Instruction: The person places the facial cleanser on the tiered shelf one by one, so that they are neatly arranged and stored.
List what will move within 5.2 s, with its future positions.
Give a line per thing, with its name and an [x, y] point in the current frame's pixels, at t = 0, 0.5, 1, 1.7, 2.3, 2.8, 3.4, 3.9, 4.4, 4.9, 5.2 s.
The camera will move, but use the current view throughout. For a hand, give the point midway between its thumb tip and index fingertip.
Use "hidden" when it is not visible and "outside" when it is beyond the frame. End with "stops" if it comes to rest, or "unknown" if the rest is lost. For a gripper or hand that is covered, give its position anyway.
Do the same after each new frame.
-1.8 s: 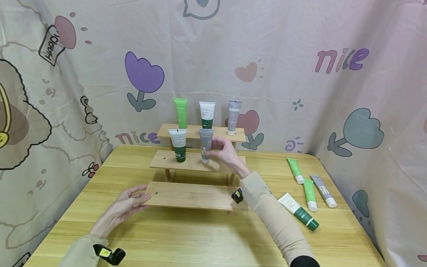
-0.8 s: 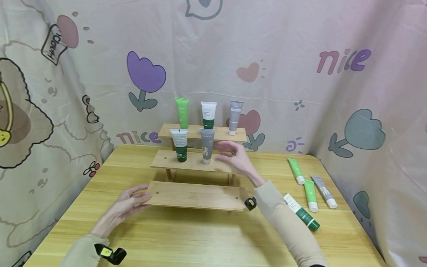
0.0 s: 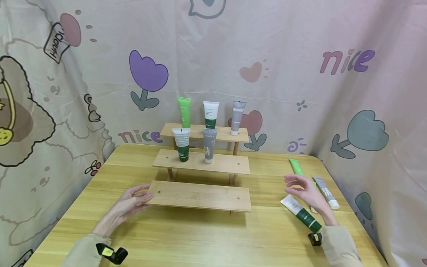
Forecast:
white and dark green cleanser tube: [300, 213] [300, 213] [301, 213] [295, 213] [290, 210] [289, 203] [286, 191] [281, 183] [272, 174] [265, 160] [262, 152]
right hand: [282, 185] [294, 200] [296, 207] [290, 208] [285, 207] [284, 200] [283, 189] [279, 180] [270, 171] [264, 157] [260, 149]

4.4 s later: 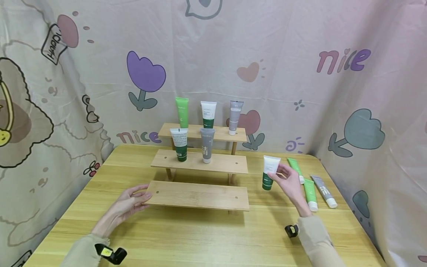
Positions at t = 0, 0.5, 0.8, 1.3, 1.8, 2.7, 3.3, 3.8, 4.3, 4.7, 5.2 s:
white and dark green cleanser tube: [270, 173] [262, 159] [259, 152] [251, 147] [240, 146] [232, 148] stops
right hand: [268, 171] [261, 156] [257, 149] [248, 144] [237, 143] [228, 145] [228, 146] [228, 146] [231, 146] [247, 153] [266, 164]

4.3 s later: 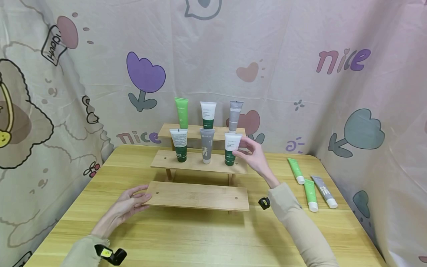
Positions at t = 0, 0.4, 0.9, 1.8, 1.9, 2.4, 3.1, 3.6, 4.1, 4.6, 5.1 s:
light green cleanser tube: [296, 171] [296, 171] [296, 171] [296, 171] [296, 171] [295, 170] [293, 170] [288, 172] [283, 176] [279, 179] [278, 182]
right hand: [231, 147] [247, 153] [266, 164] [288, 174] [288, 175] [288, 177] [288, 179] [286, 181] [284, 183] [281, 186] [281, 185]

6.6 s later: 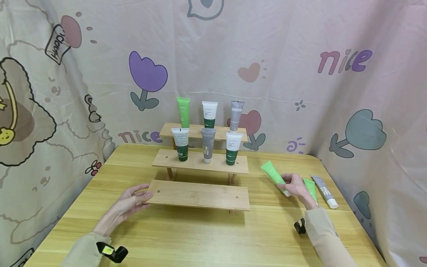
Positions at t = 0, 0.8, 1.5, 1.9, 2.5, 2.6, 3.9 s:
light green cleanser tube: [276, 177] [272, 172] [261, 171] [246, 170] [220, 171] [214, 172] [180, 176]
right hand: [276, 183] [269, 176] [256, 176] [240, 176] [213, 176] [208, 177] [172, 181]

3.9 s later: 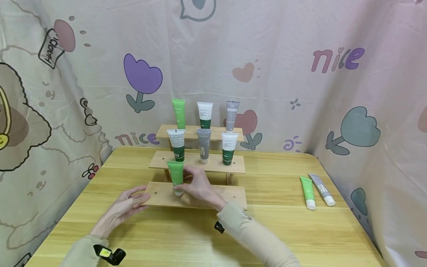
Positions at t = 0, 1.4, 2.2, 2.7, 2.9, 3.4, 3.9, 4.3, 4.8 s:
right hand: [168, 182] [163, 185] [171, 182] [214, 177] [234, 177] [275, 182] [294, 187] [302, 190] [306, 192]

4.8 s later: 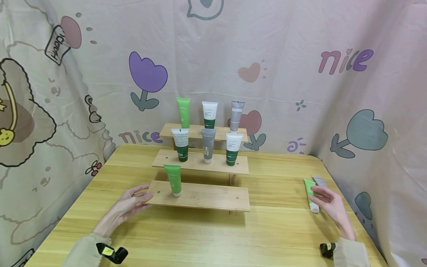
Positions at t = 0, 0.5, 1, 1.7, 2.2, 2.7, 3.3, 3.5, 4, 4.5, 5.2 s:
light green cleanser tube: [312, 194] [311, 194] [305, 194] [298, 195] [297, 195] [297, 195] [296, 192] [296, 189] [292, 183] [286, 179] [272, 175]
right hand: [310, 194] [310, 195] [305, 195] [302, 195] [301, 199] [300, 200] [299, 198] [299, 195] [293, 190] [285, 185] [269, 181]

